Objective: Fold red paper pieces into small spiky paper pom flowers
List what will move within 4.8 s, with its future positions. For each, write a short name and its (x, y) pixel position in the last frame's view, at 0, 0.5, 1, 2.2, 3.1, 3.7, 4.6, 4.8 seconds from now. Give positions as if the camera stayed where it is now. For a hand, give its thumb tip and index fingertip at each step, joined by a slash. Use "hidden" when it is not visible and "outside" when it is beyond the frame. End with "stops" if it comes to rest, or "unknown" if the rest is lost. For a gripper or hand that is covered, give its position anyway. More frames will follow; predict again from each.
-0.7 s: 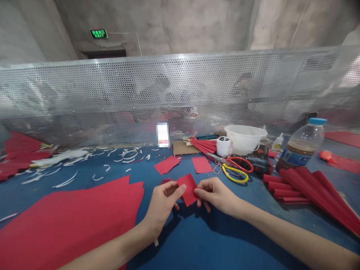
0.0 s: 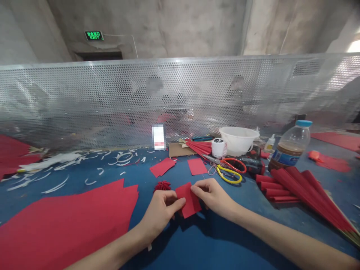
small red paper piece: (188, 200) (189, 206) (182, 192) (180, 203) (184, 196) (185, 204) stops
left hand: (188, 199)/(183, 211) (190, 204)/(189, 214) (182, 190)/(179, 201) (181, 190)/(174, 179) (181, 191)/(183, 192) (182, 194)/(184, 190) (180, 195)/(179, 187) (180, 195)/(179, 190)
right hand: (189, 186)/(196, 199) (189, 188)/(191, 198) (189, 198)/(188, 179) (191, 202)/(188, 203) (198, 180)/(199, 187) (186, 202)/(182, 186) (186, 195)/(182, 200) (186, 197)/(186, 205)

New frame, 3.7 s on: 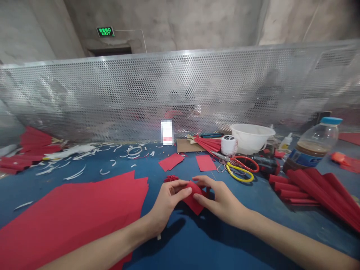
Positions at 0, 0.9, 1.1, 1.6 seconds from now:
right hand: (196, 196)/(191, 180) (196, 190)/(192, 194) (196, 191)/(195, 199) (197, 190)/(197, 197)

